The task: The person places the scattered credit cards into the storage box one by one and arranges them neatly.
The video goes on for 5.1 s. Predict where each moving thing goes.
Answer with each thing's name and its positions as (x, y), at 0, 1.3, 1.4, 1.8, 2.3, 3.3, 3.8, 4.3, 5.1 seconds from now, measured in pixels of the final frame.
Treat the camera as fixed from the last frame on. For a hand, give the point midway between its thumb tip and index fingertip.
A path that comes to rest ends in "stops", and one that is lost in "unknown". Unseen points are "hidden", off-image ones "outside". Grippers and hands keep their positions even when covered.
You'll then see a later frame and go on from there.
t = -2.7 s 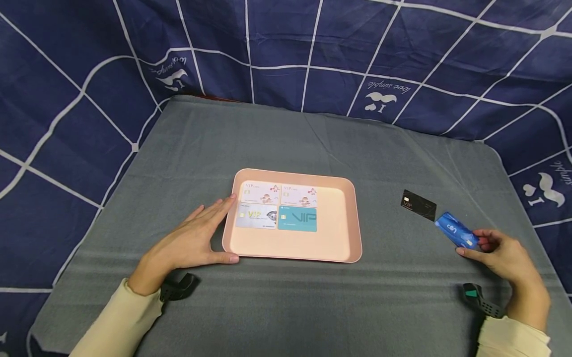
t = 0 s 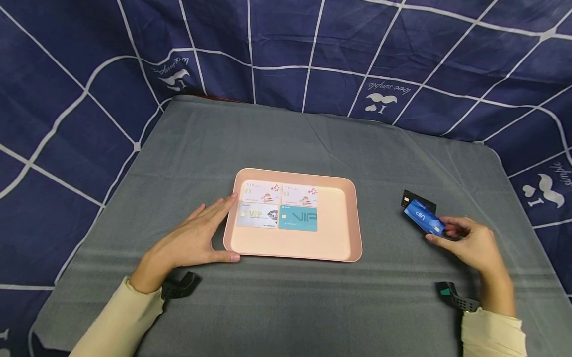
blue VIP card: (425, 218) (405, 217) (405, 217) (403, 216) (401, 214) (382, 206) (368, 203) (343, 203) (313, 212)
right hand: (437, 230) (416, 231) (416, 231) (415, 229) (413, 228) (395, 221) (381, 217) (354, 217) (325, 223)

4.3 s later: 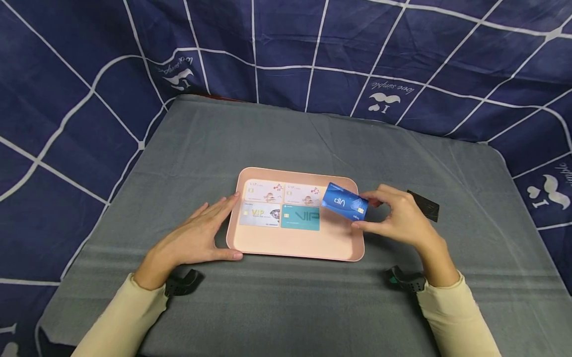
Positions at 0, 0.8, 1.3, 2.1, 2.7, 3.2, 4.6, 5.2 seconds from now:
blue VIP card: (345, 202) (315, 211) (299, 213) (273, 227) (262, 234) (259, 235) stops
right hand: (356, 216) (327, 222) (308, 224) (281, 234) (270, 240) (265, 240) (263, 238) (261, 236)

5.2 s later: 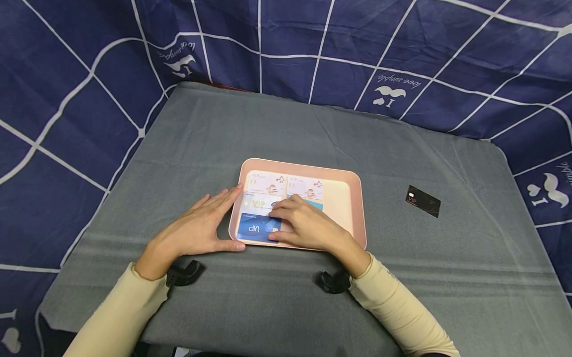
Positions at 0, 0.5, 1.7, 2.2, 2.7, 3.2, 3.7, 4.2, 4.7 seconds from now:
right hand: (264, 229) (273, 220) (323, 192) (396, 186) (428, 186) (431, 196) (434, 203) stops

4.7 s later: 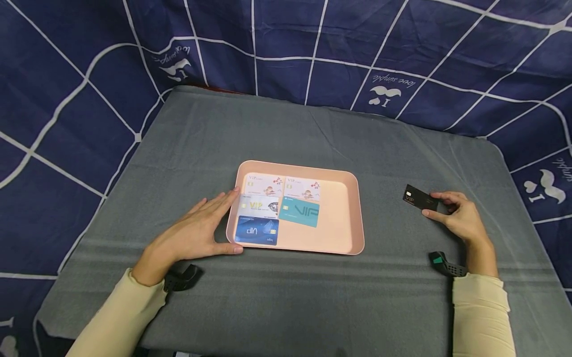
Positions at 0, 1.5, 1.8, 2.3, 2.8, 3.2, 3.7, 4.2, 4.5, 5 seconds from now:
black VIP card: (421, 199) (423, 200) (422, 201) (422, 199) (421, 195) (419, 193) (414, 189) (408, 188) (406, 188) (397, 189)
right hand: (430, 204) (431, 206) (431, 206) (431, 204) (431, 201) (428, 199) (425, 196) (419, 196) (416, 196) (408, 197)

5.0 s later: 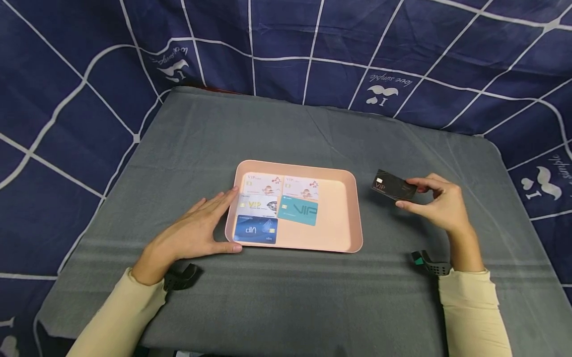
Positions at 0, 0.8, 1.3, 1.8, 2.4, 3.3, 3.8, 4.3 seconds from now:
black VIP card: (394, 186) (372, 190) (359, 195) (341, 203) (323, 210) (309, 225) (306, 228) (305, 229)
right hand: (406, 195) (383, 198) (369, 204) (349, 210) (330, 216) (314, 230) (311, 232) (311, 235)

